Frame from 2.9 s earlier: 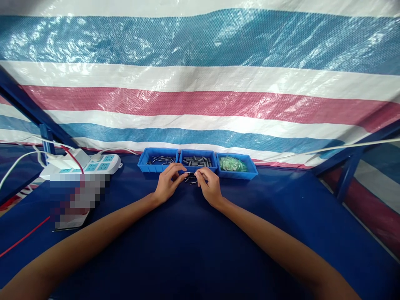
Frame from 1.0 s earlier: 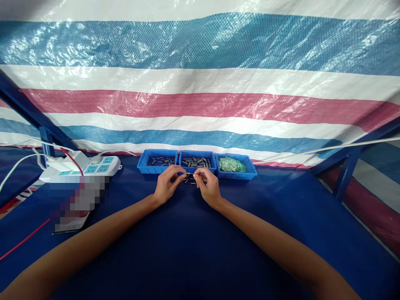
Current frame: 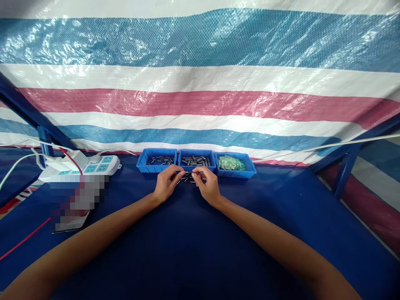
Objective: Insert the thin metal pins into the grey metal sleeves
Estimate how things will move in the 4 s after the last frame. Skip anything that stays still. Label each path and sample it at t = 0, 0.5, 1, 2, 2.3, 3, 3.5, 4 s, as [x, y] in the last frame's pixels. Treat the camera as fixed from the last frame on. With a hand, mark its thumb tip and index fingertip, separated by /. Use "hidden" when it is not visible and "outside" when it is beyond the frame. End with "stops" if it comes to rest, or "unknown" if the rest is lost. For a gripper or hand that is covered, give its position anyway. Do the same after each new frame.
right hand: [194, 174]/[193, 173] [194, 174]/[192, 175] [195, 173]/[193, 176] [194, 173]/[193, 176] [197, 171]/[196, 179] [193, 176]/[191, 175] [197, 171]/[198, 184] [196, 172]/[195, 180]

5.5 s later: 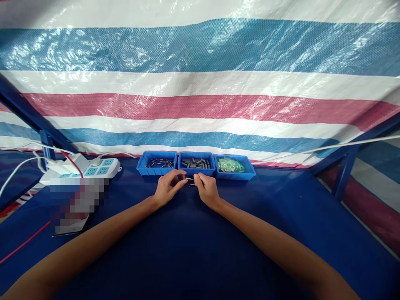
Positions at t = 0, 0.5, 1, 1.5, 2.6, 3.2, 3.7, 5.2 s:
left hand: [186, 179]/[186, 175] [182, 175]/[179, 185] [182, 177]/[186, 174] [182, 178]/[183, 170] [183, 178]/[179, 185] [181, 177]/[185, 174] [178, 175]/[183, 167] [183, 178]/[184, 178]
right hand: [196, 175]/[198, 186] [192, 178]/[189, 179] [190, 179]/[192, 187] [191, 179]/[188, 175] [191, 180]/[188, 182] [190, 180]/[191, 186] [191, 179]/[191, 186] [194, 177]/[192, 183]

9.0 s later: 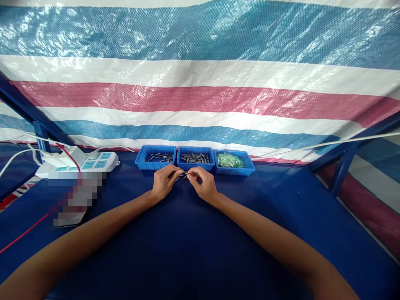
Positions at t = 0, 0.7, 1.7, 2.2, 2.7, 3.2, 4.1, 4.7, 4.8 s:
left hand: [182, 171]/[181, 173] [183, 173]/[185, 172] [182, 173]/[185, 167] [183, 172]/[184, 170] [180, 170]/[184, 170] [163, 143]/[167, 139] [186, 173]/[188, 170] [184, 172]/[183, 173] [183, 172]/[183, 173]
right hand: [189, 175]/[188, 175] [193, 171]/[191, 178] [190, 175]/[187, 169] [193, 171]/[192, 177] [188, 175]/[190, 184] [194, 175]/[192, 176] [194, 173]/[192, 174] [191, 173]/[188, 176] [190, 173]/[188, 178]

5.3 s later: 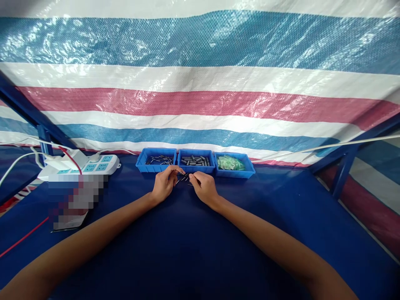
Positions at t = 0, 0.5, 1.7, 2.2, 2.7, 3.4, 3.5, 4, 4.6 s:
left hand: [177, 171]/[181, 172] [177, 170]/[179, 162] [183, 175]/[182, 169] [183, 174]/[183, 174] [184, 176]/[184, 174] [182, 173]/[182, 176] [183, 174]/[183, 176] [184, 176]/[185, 174] [182, 175]/[184, 172]
right hand: [191, 174]/[193, 185] [192, 175]/[192, 182] [191, 177]/[188, 177] [193, 175]/[190, 174] [195, 173]/[192, 176] [192, 176]/[188, 176] [192, 175]/[189, 176] [190, 175]/[190, 178] [192, 175]/[191, 181]

